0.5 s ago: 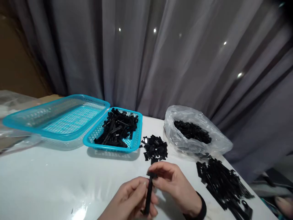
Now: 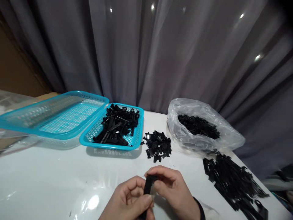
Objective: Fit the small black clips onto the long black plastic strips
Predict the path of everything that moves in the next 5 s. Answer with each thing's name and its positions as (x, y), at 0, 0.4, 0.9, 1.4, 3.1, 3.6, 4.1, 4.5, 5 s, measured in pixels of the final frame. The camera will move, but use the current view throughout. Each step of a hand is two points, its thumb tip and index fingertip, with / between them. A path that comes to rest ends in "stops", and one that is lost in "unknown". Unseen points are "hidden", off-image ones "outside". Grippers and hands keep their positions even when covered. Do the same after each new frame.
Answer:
long black plastic strip: (147, 193) (148, 196) (136, 174) (143, 182) hidden (148, 188) (148, 189) (148, 191) (149, 194)
small white plastic gear: hidden hidden hidden hidden hidden (148, 183) (149, 184) (150, 188) (152, 192)
small white plastic gear with pin: hidden hidden hidden hidden hidden hidden (173, 158) (158, 187) (157, 191)
right hand: (152, 185)/(147, 177) (156, 186)/(150, 173) (163, 165)/(161, 168) (156, 166)/(154, 170) (175, 165)/(169, 156) (174, 158)/(172, 161) (176, 154)/(174, 160) (160, 187)/(158, 184) (159, 192)/(158, 191)

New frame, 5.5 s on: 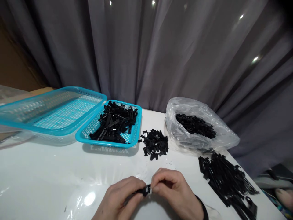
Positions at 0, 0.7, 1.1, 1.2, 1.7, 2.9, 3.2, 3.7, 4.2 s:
long black plastic strip: (144, 191) (145, 196) (143, 185) (141, 180) (142, 185) (140, 178) (141, 181) (143, 183) (143, 186)
small white plastic gear: (147, 189) (145, 185) (145, 182) (142, 177) (143, 182) (140, 174) (140, 178) hidden hidden
small white plastic gear with pin: (151, 189) (149, 193) (147, 182) (144, 176) (146, 182) (144, 174) hidden hidden hidden
small black clip: hidden hidden hidden hidden hidden (155, 167) (147, 176) (144, 181) (144, 185)
right hand: (154, 190)/(151, 192) (146, 195)/(151, 190) (164, 162)/(162, 163) (166, 156)/(162, 156) (161, 155)/(156, 155) (159, 170)/(155, 164) (152, 180)/(148, 164) (149, 185)/(140, 173) (147, 189)/(141, 175)

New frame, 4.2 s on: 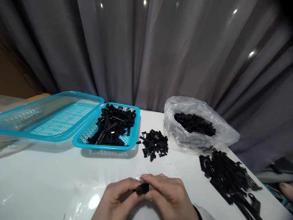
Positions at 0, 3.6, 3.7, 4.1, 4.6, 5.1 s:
long black plastic strip: hidden (122, 146) (126, 150) (142, 199) (140, 199) (131, 176)
right hand: (146, 193)/(139, 179) (123, 138)/(120, 138) (128, 141)/(127, 141) (141, 182)/(140, 182) (144, 173)/(142, 176) (155, 173)/(152, 178)

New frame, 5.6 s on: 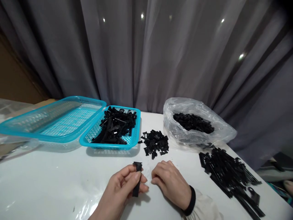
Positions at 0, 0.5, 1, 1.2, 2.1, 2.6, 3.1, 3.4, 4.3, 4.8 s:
long black plastic strip: (137, 179) (144, 179) (146, 182) (146, 183) (147, 189) (144, 178) (145, 181) (145, 182) (146, 187) (146, 185)
small white plastic gear: hidden (151, 174) (151, 177) (151, 178) (149, 188) (143, 175) (144, 178) (145, 179) (147, 185) (147, 184)
small white plastic gear with pin: hidden hidden hidden hidden hidden hidden (168, 157) (151, 177) (150, 182) (150, 182)
left hand: (142, 171)/(143, 177) (147, 182)/(150, 183) (149, 185)/(152, 188) (150, 185)/(153, 188) (147, 188)/(153, 194) (145, 179)/(149, 186) (147, 183)/(149, 190) (147, 186)/(150, 190) (142, 188)/(150, 187) (142, 187)/(149, 189)
right hand: (154, 178)/(155, 181) (156, 172)/(150, 174) (158, 179)/(148, 178) (155, 179)/(148, 182) (152, 191)/(150, 180) (176, 153)/(172, 154) (170, 156)/(167, 160) (157, 175)/(152, 178) (150, 185)/(150, 184) (150, 183)/(152, 180)

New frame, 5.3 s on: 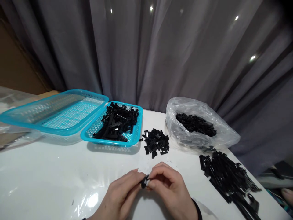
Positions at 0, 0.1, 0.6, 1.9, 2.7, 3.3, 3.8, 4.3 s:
long black plastic strip: (144, 183) (144, 183) (146, 186) (144, 185) (144, 182) (140, 173) stops
small white plastic gear: (145, 182) (145, 181) (146, 185) (145, 183) (144, 181) (141, 171) stops
small white plastic gear with pin: (148, 181) (148, 180) (151, 182) (148, 181) (147, 179) (143, 170) (144, 171) (144, 172)
left hand: (141, 184)/(148, 185) (140, 185)/(147, 185) (139, 188)/(148, 195) (143, 187)/(148, 195) (144, 183)/(149, 184) (143, 175)/(145, 181) (143, 178)/(145, 183) (142, 178)/(145, 186)
right hand: (149, 183)/(149, 183) (150, 183)/(148, 185) (151, 181)/(153, 182) (151, 181)/(150, 176) (150, 175)/(149, 175) (163, 152)/(159, 154) (163, 153)/(160, 157) (170, 148)/(168, 151)

